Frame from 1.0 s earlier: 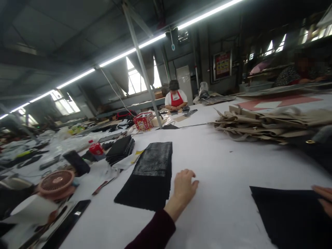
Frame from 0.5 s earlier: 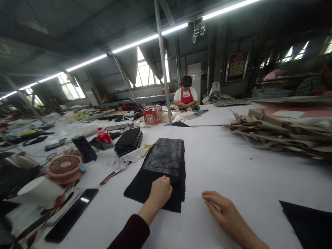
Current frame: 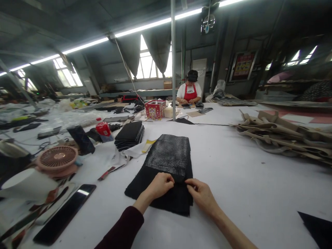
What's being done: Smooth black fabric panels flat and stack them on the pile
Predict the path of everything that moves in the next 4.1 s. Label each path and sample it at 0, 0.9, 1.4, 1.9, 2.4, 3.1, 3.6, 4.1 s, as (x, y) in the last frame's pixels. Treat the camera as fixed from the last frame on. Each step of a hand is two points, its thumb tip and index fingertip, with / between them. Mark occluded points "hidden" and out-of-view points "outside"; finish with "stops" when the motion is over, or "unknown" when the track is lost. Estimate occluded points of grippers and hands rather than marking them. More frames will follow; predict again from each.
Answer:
black fabric panel: (162, 193) (163, 193) (157, 200) (147, 211) outside outside stops
left hand: (170, 185)/(174, 186) (169, 178)/(168, 178) unknown
right hand: (188, 185)/(183, 184) (188, 186)/(181, 187) (184, 187)/(179, 186) (206, 201)/(196, 205) outside/(225, 248) outside/(218, 236) stops

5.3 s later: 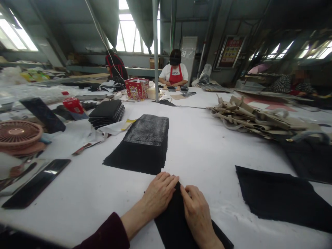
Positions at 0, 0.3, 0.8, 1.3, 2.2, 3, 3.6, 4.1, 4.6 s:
black fabric panel: (176, 218) (178, 222) (181, 229) (187, 237) (193, 248) outside outside outside outside
left hand: (173, 189)/(180, 180) (173, 189)/(182, 182) (174, 194)/(182, 184) (176, 198)/(187, 189) (181, 207)/(196, 201) (182, 213)/(206, 211) (186, 218)/(216, 221) (187, 221)/(220, 231) (187, 221)/(220, 234)
right hand: (187, 195)/(180, 186) (189, 199)/(181, 190) (194, 205)/(185, 195) (202, 215)/(192, 204) (216, 234)/(205, 219) outside/(219, 232) outside/(228, 246) outside outside

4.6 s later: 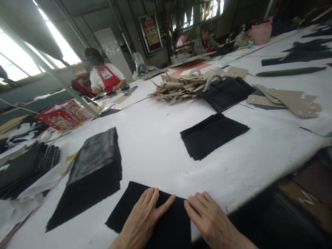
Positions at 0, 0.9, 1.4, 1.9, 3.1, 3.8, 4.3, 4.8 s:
black fabric panel: (166, 225) (160, 209) (160, 194) (217, 159) (190, 142) stops
black fabric panel: (87, 193) (87, 193) (87, 193) (87, 193) (87, 193) (107, 186) (102, 192) outside
stack of black fabric panels with gray coated edges: (93, 167) (93, 167) (93, 167) (93, 167) (93, 167) (105, 165) (103, 169) (74, 217)
left hand: (151, 208)/(174, 197) (138, 205)/(155, 190) (151, 195)/(150, 196) (191, 157)/(191, 160) (168, 138)/(166, 133) (68, 175)/(64, 176) (68, 176)/(67, 179) (28, 235)/(26, 244)
right hand: (195, 212)/(184, 205) (192, 205)/(184, 199) unknown

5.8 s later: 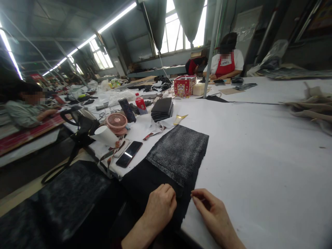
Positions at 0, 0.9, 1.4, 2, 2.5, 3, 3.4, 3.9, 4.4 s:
black fabric panel: (145, 190) (153, 204) (163, 205) (181, 208) outside (275, 245) (261, 231) (258, 222) (257, 218)
left hand: (171, 195)/(174, 201) (168, 188)/(167, 191) unknown
right hand: (194, 198)/(191, 196) (184, 199)/(176, 196) (182, 198)/(175, 195) (235, 192)/(218, 203) (284, 227)/(271, 217) (268, 205)/(261, 201) (271, 206)/(259, 194) (270, 206)/(259, 193) (269, 207)/(258, 191)

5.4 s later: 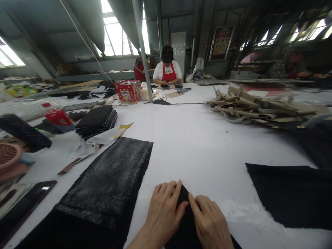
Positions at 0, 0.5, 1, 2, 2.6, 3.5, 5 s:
black fabric panel: (187, 230) (187, 235) (190, 241) outside outside outside outside
left hand: (183, 201)/(184, 183) (179, 200)/(188, 189) (182, 202)/(191, 190) (182, 210)/(195, 199) (188, 221)/(205, 207) (203, 236)/(225, 229) outside/(246, 248)
right hand: (197, 208)/(189, 196) (198, 207)/(190, 196) (199, 207)/(190, 196) (219, 227)/(206, 214) (234, 244)/(219, 228) outside/(236, 248) outside

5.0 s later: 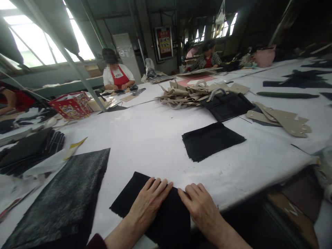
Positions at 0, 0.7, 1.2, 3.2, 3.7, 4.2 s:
black fabric panel: (166, 214) (171, 210) (170, 210) (212, 141) (200, 142) (200, 142)
left hand: (158, 195)/(173, 183) (157, 197)/(177, 186) (160, 198)/(178, 187) (196, 132)/(196, 133) (163, 154)/(162, 152) outside
right hand: (186, 197)/(178, 190) (190, 197)/(181, 191) (194, 198)/(183, 189) (217, 123)/(213, 123) unknown

